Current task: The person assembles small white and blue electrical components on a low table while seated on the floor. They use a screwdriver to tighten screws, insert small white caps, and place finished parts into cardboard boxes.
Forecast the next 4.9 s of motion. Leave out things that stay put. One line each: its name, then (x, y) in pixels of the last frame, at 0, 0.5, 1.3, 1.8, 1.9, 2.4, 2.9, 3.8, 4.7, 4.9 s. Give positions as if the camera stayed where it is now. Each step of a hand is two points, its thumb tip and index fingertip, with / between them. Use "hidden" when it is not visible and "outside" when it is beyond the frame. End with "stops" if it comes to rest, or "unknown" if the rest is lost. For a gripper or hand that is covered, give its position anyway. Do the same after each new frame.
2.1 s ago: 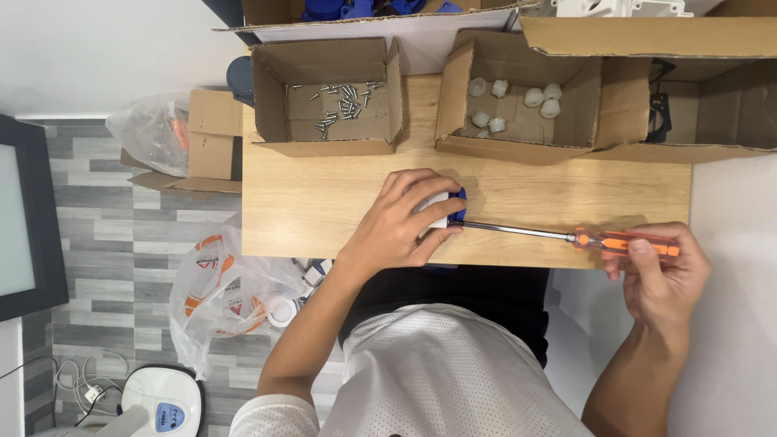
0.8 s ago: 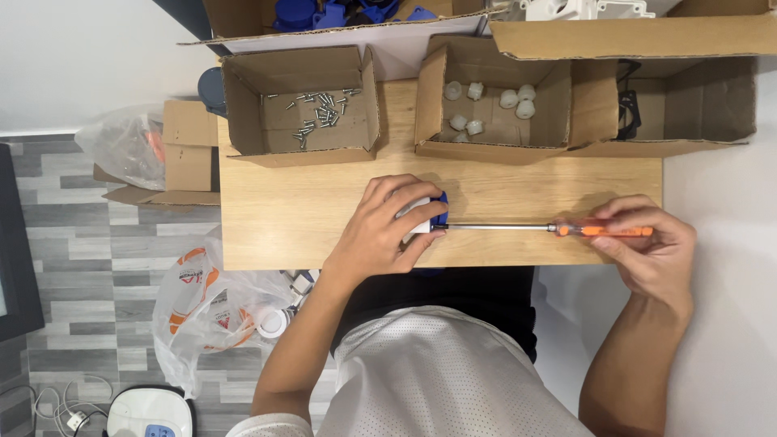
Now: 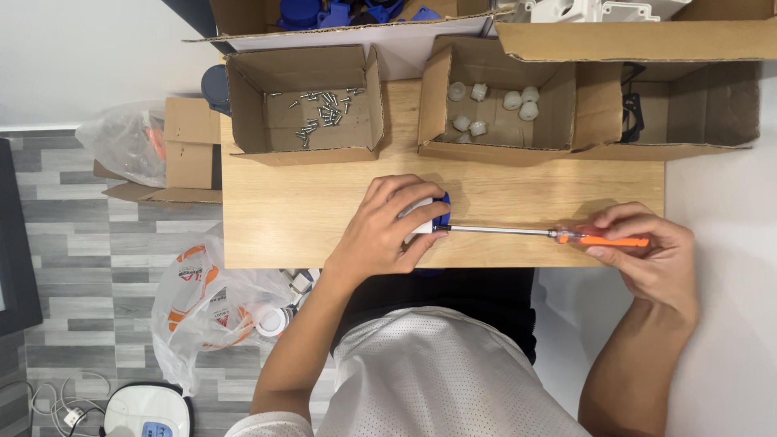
orange-handled screwdriver: (552, 233) (551, 231) (552, 231) (549, 230) (550, 232) (553, 233) (552, 234) (557, 240) (567, 245) (571, 236)
small silver screw: hidden hidden hidden hidden hidden hidden hidden (438, 230) (448, 227) (453, 212)
right hand: (592, 253)/(607, 238) (597, 235)/(600, 220) (599, 239)/(605, 226) (614, 217)/(592, 218) (610, 213)/(593, 222) (597, 252)/(619, 234) (599, 249)/(607, 235) (596, 262)/(613, 254) (606, 271)/(632, 277) (612, 265)/(640, 270)

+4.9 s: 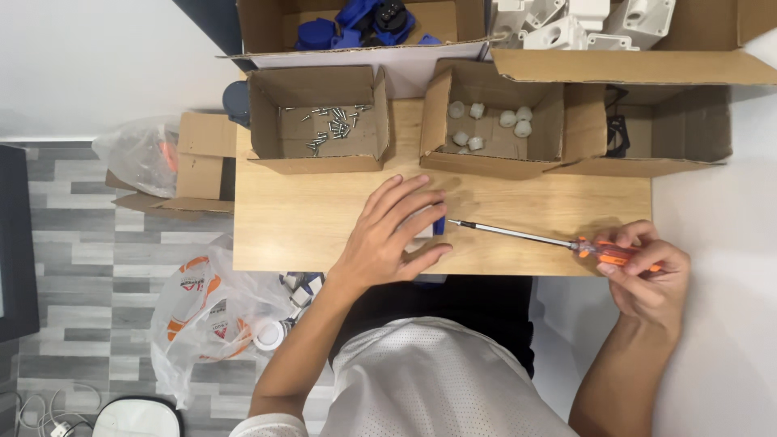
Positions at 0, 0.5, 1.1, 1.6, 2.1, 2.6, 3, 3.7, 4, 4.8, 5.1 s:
orange-handled screwdriver: (565, 244) (559, 242) (556, 238) (564, 231) (560, 239) (557, 238) (556, 239) (550, 240) (548, 237) stops
left hand: (450, 244)/(444, 212) (397, 205)/(383, 202) (444, 247)/(434, 185) (448, 242)/(442, 211) (450, 239)/(448, 217) (450, 237)/(453, 218) (448, 236)/(453, 216) stops
right hand: (604, 272)/(631, 276) (599, 267)/(626, 270) (608, 255)/(623, 240) (635, 233)/(638, 227) (622, 240)/(629, 235) (614, 238)/(621, 234) (612, 236)/(618, 234) (600, 232)/(606, 244) (595, 246)/(607, 237) (587, 234)/(592, 230) (584, 247)/(602, 233)

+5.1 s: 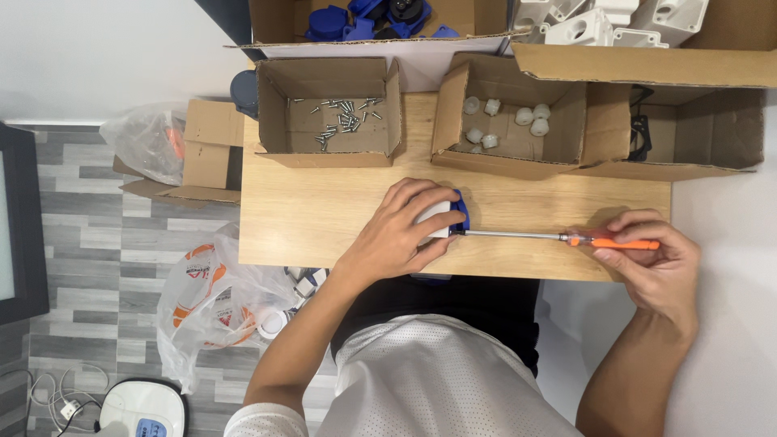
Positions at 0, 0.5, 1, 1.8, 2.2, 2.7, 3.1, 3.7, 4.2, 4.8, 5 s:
right hand: (598, 252)/(617, 239) (607, 237)/(609, 236) (591, 252)/(608, 222) (597, 257)/(612, 238) (607, 245)/(607, 238) (614, 248)/(607, 219) (612, 246)/(612, 236) (610, 237)/(603, 245) (607, 266)/(621, 240) (600, 268)/(616, 253) (608, 267)/(634, 261)

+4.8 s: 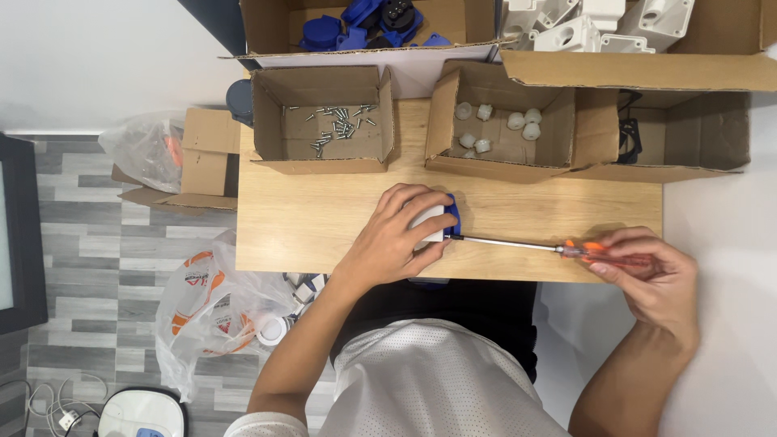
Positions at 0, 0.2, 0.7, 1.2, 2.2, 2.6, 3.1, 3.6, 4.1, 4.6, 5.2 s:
orange-handled screwdriver: (557, 249) (562, 248) (562, 250) (575, 244) (568, 219) (563, 217) (540, 217) (549, 216) stops
white plastic socket housing: (427, 222) (427, 222) (428, 222) (428, 227) (422, 222) (422, 222) (422, 222) (424, 222) (429, 220) (387, 215) (379, 214)
blue and black socket insert: (452, 217) (453, 217) (454, 218) (452, 224) (448, 222) (448, 222) (448, 222) (451, 221) (453, 220) (466, 219) (477, 229)
small silver screw: hidden (448, 238) (449, 237) (462, 224) (311, 120) hidden hidden hidden hidden hidden hidden
left hand: (452, 238)/(454, 221) (452, 238)/(454, 221) (453, 239)/(456, 221) (452, 247)/(450, 209) (323, 118)/(313, 130) (318, 116)/(324, 120) (331, 99)/(310, 122) (431, 224)/(424, 200) (435, 204)/(441, 182) (382, 198)/(394, 186) (475, 233)/(481, 198)
right hand: (596, 270)/(611, 255) (603, 269)/(629, 262) (605, 271)/(613, 261) (624, 267)/(648, 269) (614, 244)/(634, 244) (605, 242)/(623, 239) (569, 246)/(580, 238) (542, 247)/(559, 226) (440, 242)/(443, 191) (455, 240)/(465, 193) (469, 253)/(487, 208)

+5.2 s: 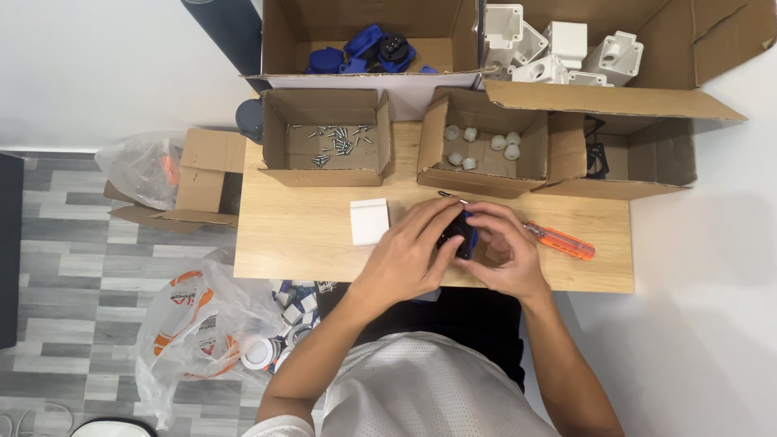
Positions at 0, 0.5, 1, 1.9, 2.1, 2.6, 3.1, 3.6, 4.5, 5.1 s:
orange-handled screwdriver: (522, 225) (522, 225) (522, 225) (522, 225) (522, 225) (522, 225) (516, 226) (521, 284) (500, 304) (501, 305)
blue and black socket insert: (460, 234) (463, 234) (470, 234) (479, 227) (475, 232) (452, 232) (444, 244) (442, 246) (442, 250) (443, 253)
black rubber gasket: (461, 233) (463, 230) (548, 218) hidden hidden hidden hidden hidden hidden hidden
left hand: (458, 237)/(463, 205) (452, 219)/(459, 212) (520, 206)/(521, 204) (507, 248)/(478, 189) (504, 266)/(466, 189) (480, 255)/(470, 209) (477, 249)/(462, 227) (464, 249)/(458, 236) (462, 252)/(459, 240) (460, 261)/(459, 247)
right hand: (453, 259)/(469, 217) (453, 257)/(479, 211) (449, 254)/(481, 214) (478, 237)/(486, 217) (476, 253)/(486, 222) (486, 244)/(506, 234) (519, 234)/(526, 221) (520, 307)/(520, 273) (522, 321)/(497, 296) (527, 321)/(499, 299)

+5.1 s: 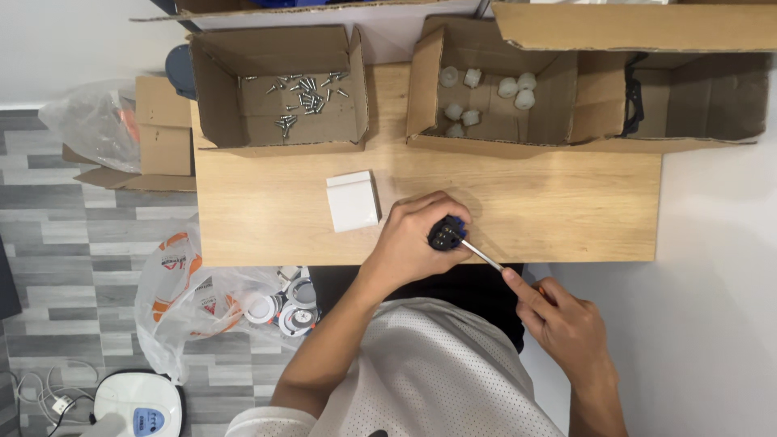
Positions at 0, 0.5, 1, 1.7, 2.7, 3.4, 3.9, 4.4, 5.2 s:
orange-handled screwdriver: (511, 277) (508, 282) (511, 289) (505, 282) (507, 285) (504, 298) (547, 292) (533, 232) (490, 195)
blue and black socket insert: (447, 233) (447, 235) (447, 233) (445, 232) (447, 232) (447, 236) (438, 231) (443, 219) (448, 207)
left hand: (467, 241)/(466, 227) (467, 240)/(463, 229) (469, 240)/(466, 229) (464, 236)/(461, 225) (464, 234)/(464, 224) (459, 242)/(462, 228) (474, 241)/(457, 221) (445, 246)/(453, 185) (487, 242)/(440, 179)
right hand: (539, 292)/(510, 273) (519, 305)/(505, 276) (530, 303)/(511, 282) (529, 298)/(506, 279) (534, 300)/(508, 284) (513, 311)/(499, 283) (548, 298)/(543, 269) (524, 228)/(533, 216) (468, 198)/(477, 196)

